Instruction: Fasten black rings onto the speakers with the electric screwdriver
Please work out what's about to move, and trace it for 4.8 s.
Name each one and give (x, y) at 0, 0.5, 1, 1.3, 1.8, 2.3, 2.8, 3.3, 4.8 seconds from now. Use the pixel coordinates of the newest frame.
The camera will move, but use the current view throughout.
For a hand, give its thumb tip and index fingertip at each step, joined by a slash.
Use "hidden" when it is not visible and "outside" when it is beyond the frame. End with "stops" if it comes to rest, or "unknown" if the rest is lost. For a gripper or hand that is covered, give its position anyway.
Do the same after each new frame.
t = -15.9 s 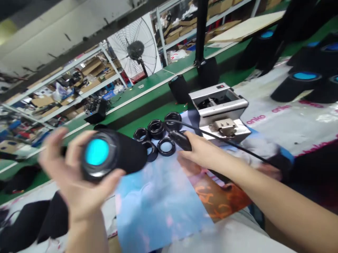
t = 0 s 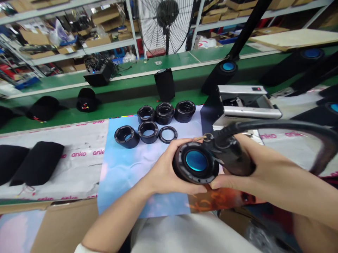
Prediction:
black electric screwdriver: (232, 153) (231, 148) outside outside hidden hidden hidden hidden hidden
black speaker with blue end: (195, 163) (195, 162) (205, 154) (217, 156) (215, 156) (216, 155) (215, 154) (215, 152) (217, 155)
black plastic ring: (196, 162) (196, 161) (205, 153) (217, 155) (216, 155) (216, 154) (215, 153) (215, 151) (217, 153)
left hand: (213, 198)/(198, 140) (225, 194)/(190, 139) (228, 176)/(203, 134) (242, 179)/(216, 136) (235, 176)/(212, 135) (238, 177)/(212, 136) (236, 175)/(211, 135) (240, 179)/(208, 131) (244, 180)/(212, 140)

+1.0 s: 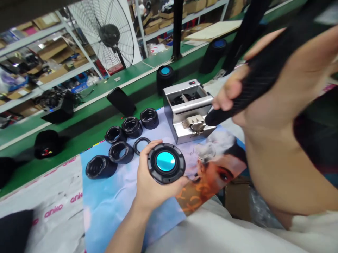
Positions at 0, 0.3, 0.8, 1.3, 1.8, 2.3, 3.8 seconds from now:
black electric screwdriver: (259, 74) (237, 62) (287, 45) hidden hidden hidden hidden
black speaker with blue end: (166, 164) (175, 162) (174, 161) (174, 161) (174, 159) (173, 158) (174, 160)
black plastic ring: (166, 162) (175, 160) (175, 160) (174, 160) (174, 158) (173, 156) (174, 159)
left hand: (188, 177)/(159, 144) (200, 176)/(170, 142) (195, 174)/(167, 142) (196, 174)/(167, 143) (195, 173)/(167, 142) (198, 176)/(164, 138) (198, 177)/(169, 146)

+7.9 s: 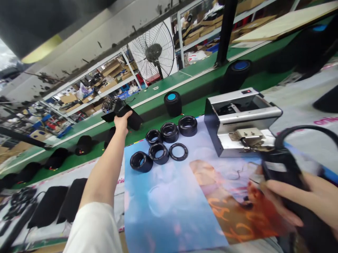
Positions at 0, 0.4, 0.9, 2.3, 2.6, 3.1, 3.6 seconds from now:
black electric screwdriver: (296, 197) (188, 143) (174, 149) (178, 157) (183, 168) stops
black speaker with blue end: (128, 116) (123, 154) (162, 185) (164, 184) stops
black plastic ring: (178, 152) (178, 152) (176, 154) (162, 175) (163, 183) (163, 185) (165, 184)
left hand: (127, 108)/(124, 108) (137, 164)/(108, 140) (180, 205)/(149, 167) (188, 208)/(147, 161) (181, 201)/(147, 164) (188, 217)/(149, 160) (189, 214)/(151, 161)
right hand: (244, 182)/(263, 194) (184, 155)/(184, 141) (178, 158)/(179, 149) (170, 186)/(160, 154) (174, 196)/(162, 160) unknown

